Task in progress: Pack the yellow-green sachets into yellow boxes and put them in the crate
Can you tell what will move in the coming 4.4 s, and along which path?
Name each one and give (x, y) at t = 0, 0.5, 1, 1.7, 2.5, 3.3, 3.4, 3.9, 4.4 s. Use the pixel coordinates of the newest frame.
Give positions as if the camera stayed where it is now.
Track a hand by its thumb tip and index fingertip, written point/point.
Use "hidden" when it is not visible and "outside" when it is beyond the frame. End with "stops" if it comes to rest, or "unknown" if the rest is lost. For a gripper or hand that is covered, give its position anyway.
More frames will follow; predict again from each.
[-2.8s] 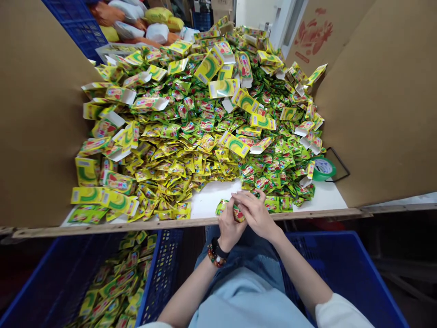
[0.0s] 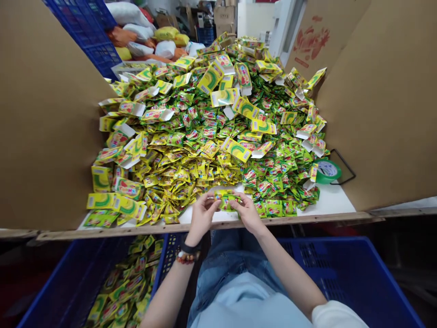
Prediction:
yellow box: (236, 150) (238, 148) (233, 200) (237, 212) (234, 212) (231, 214) (230, 214) (116, 256) hidden
bunch of yellow-green sachets: (225, 198) (261, 199) (268, 193) (243, 202) hidden hidden hidden hidden hidden
left hand: (221, 199)/(217, 198) (233, 148)/(227, 147) (240, 208)/(236, 203) (245, 215)/(235, 193) (242, 213)/(235, 198) (239, 214)/(232, 200) (236, 214)/(232, 200) (146, 239)/(134, 240) (228, 172)/(225, 172)
right hand: (231, 200)/(231, 198) (258, 198)/(258, 194) (269, 195)/(269, 187) (243, 206)/(234, 203) (238, 206)/(232, 208) (233, 210)/(228, 202) (231, 214)/(225, 204) (241, 183)/(246, 173) (250, 177)/(250, 178)

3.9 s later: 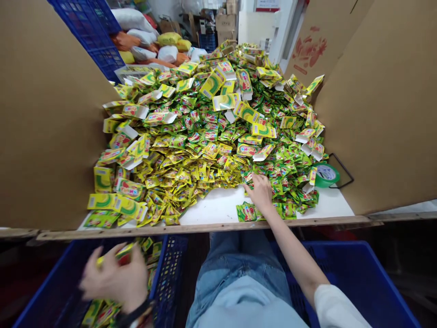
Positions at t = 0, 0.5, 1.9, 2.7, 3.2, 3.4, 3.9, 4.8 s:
yellow box: (264, 152) (264, 152) (250, 168) (242, 205) (242, 207) (242, 209) stops
bunch of yellow-green sachets: (249, 182) (250, 183) (292, 187) (252, 194) (248, 198) hidden hidden hidden
left hand: (147, 241)/(135, 241) (229, 174)/(225, 175) (248, 174)/(251, 165) (242, 212)/(242, 194) (246, 216)/(245, 198) (247, 217)/(245, 200) (248, 214)/(237, 197) (245, 214)/(237, 197)
right hand: (241, 185)/(246, 175) (250, 180)/(250, 180) (284, 187)/(287, 183) (251, 195)/(245, 193) (250, 194)/(245, 193) (247, 201)/(241, 201) (247, 207)/(249, 192) (241, 205)/(235, 198)

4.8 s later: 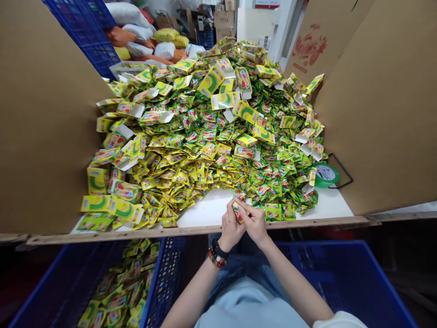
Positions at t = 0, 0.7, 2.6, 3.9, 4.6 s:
yellow box: (238, 212) (80, 300) hidden hidden hidden
yellow box: (247, 140) (247, 140) (233, 199) (239, 213) (238, 216)
bunch of yellow-green sachets: hidden (259, 176) (256, 189) (243, 206) hidden
left hand: (244, 216)/(236, 198) (152, 221)/(144, 216) (231, 208)/(225, 192) (241, 216)/(235, 203) (246, 219)/(230, 203)
right hand: (240, 207)/(234, 200) (260, 183)/(254, 171) (261, 184)/(260, 185) (242, 214)/(233, 209) (242, 209)/(242, 190)

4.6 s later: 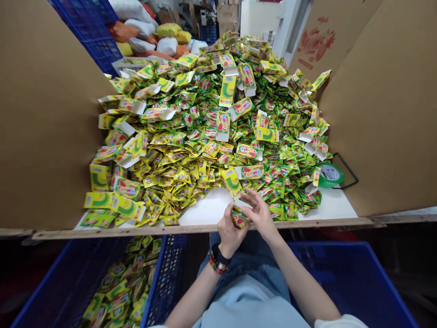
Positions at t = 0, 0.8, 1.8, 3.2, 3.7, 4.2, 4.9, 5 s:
yellow box: (239, 216) (239, 218) (90, 317) hidden hidden hidden hidden hidden
yellow box: (232, 182) (232, 182) (232, 182) (239, 190) (237, 190) (222, 186) (243, 211) (249, 214)
bunch of yellow-green sachets: hidden hidden hidden (237, 201) (250, 201) (260, 196) (253, 202) (252, 205)
left hand: (247, 218)/(231, 202) (246, 221)/(234, 204) (132, 248)/(109, 252) (234, 201)/(236, 190) (231, 187)/(230, 184) (220, 185)/(218, 184) (237, 217)/(238, 202) (240, 217)/(240, 203)
right hand: (243, 208)/(244, 190) (237, 215)/(233, 204) (249, 188)/(241, 186) (239, 199)/(235, 200) (249, 199)/(247, 197) (258, 197)/(260, 193) (253, 203)/(250, 199) (256, 203)/(250, 201)

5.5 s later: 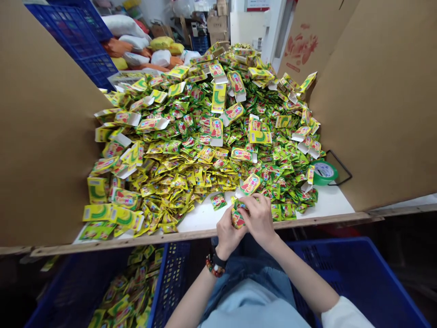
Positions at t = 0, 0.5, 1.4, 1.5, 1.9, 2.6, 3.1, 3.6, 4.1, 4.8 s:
yellow box: (249, 185) (249, 185) (249, 185) (249, 185) (249, 185) (249, 185) (250, 182) (241, 182) (237, 208) (228, 219)
bunch of yellow-green sachets: hidden hidden hidden hidden (219, 200) (225, 208) (267, 198) (277, 194) (252, 192) hidden
left hand: (244, 220)/(238, 206) (242, 221)/(232, 205) (241, 220)/(235, 206) (231, 221)/(221, 209) unknown
right hand: (240, 207)/(234, 202) (241, 210)/(240, 197) (234, 225)/(227, 211) (235, 221)/(226, 210) (239, 205)/(230, 197) (228, 197)/(229, 201) (261, 197)/(262, 196) (272, 194)/(273, 192) (251, 191)/(252, 188) (233, 207)/(227, 206)

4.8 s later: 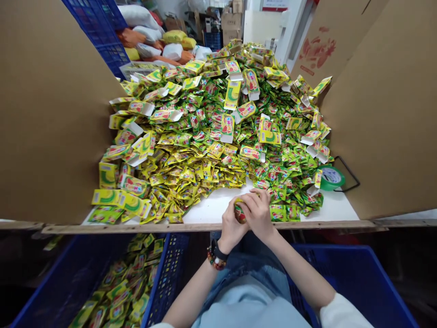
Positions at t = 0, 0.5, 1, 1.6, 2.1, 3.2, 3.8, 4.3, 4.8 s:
yellow box: (240, 212) (242, 217) (243, 214) (226, 222) (218, 223) hidden hidden hidden hidden
yellow box: (251, 153) (251, 153) (251, 153) (251, 153) (251, 153) (251, 153) (252, 152) (249, 190) (248, 210)
bunch of yellow-green sachets: hidden hidden hidden hidden hidden (244, 188) (269, 189) (261, 184) (253, 199)
right hand: (241, 203)/(234, 202) (246, 208)/(244, 196) (240, 208)/(236, 201) (240, 215)/(233, 200) (227, 230)/(218, 223) (249, 192)/(248, 190) (270, 190)/(268, 187) (266, 182)/(261, 179) (256, 200)/(249, 188)

